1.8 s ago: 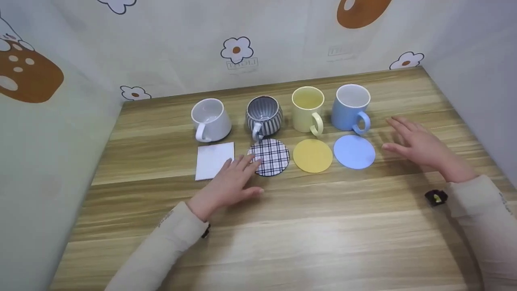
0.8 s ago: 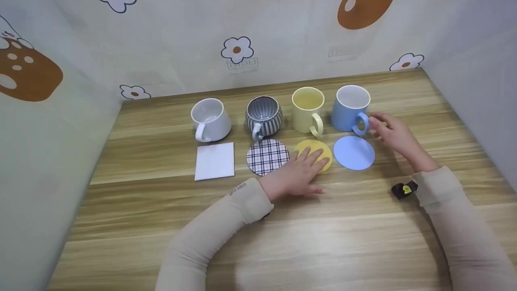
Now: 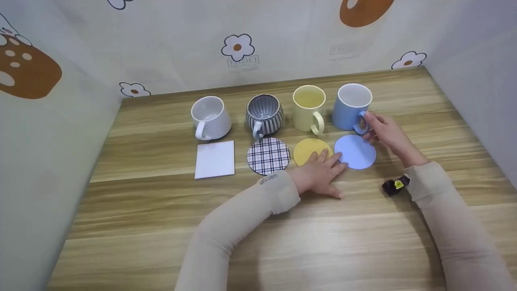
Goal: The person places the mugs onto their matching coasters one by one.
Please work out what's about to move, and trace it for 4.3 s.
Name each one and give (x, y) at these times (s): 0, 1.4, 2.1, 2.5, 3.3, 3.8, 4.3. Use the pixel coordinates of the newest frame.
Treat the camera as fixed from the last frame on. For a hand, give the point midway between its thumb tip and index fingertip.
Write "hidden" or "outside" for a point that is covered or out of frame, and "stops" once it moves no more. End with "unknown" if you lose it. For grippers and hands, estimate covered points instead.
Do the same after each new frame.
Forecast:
blue mug: (351, 107) (352, 107) (351, 105) (355, 104) (357, 115) (358, 123) (361, 129)
right hand: (361, 120) (361, 123) (364, 121) (369, 121) (376, 133) (379, 141) (382, 146)

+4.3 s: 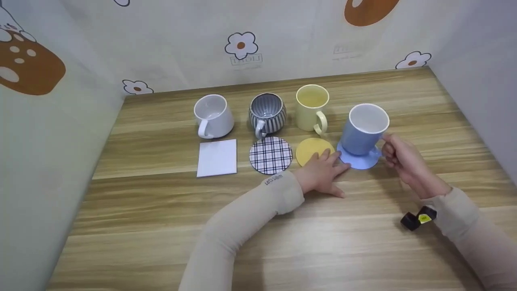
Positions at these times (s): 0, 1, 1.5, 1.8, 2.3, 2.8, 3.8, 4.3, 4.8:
right hand: (385, 146) (387, 153) (389, 156) (388, 156) (388, 157) (385, 149) (372, 112) (347, 111) (327, 117)

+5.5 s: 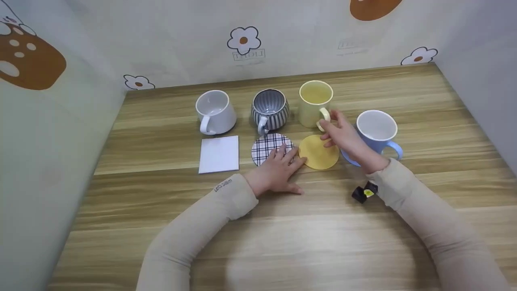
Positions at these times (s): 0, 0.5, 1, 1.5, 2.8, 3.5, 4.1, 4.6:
right hand: (320, 119) (319, 119) (317, 121) (318, 120) (323, 121) (324, 120) (328, 124) (331, 130)

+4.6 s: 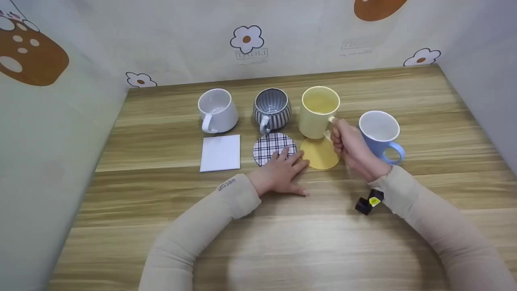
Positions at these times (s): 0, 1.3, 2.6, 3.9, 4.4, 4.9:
yellow mug: (318, 112) (324, 129) (326, 137) stops
right hand: (333, 131) (342, 148) (345, 154) (343, 157) (337, 155) (349, 144)

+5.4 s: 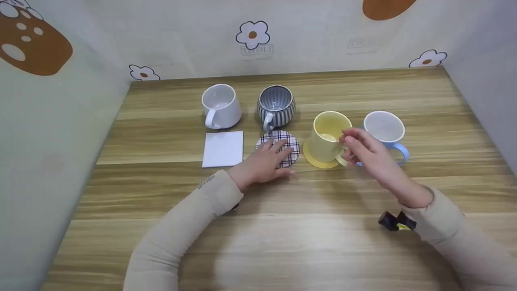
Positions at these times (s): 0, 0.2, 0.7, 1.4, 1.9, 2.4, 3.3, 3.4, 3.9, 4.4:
left hand: (291, 162) (280, 151) (259, 131) (262, 121) (269, 125) (270, 123) (270, 124) (269, 123) (264, 122) (256, 122)
right hand: (341, 138) (329, 142) (301, 157) (283, 174) stops

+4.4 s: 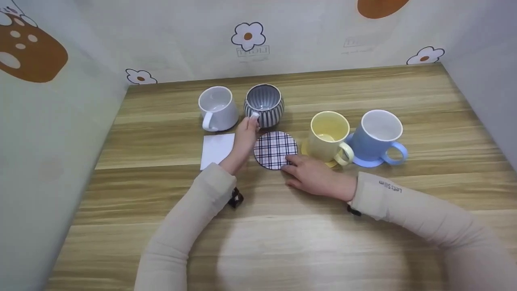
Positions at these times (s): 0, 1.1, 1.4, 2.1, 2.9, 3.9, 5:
gray striped mug: (264, 106) (269, 120) (268, 126) (272, 137) (273, 140) stops
left hand: (253, 124) (251, 138) (250, 144) (253, 156) stops

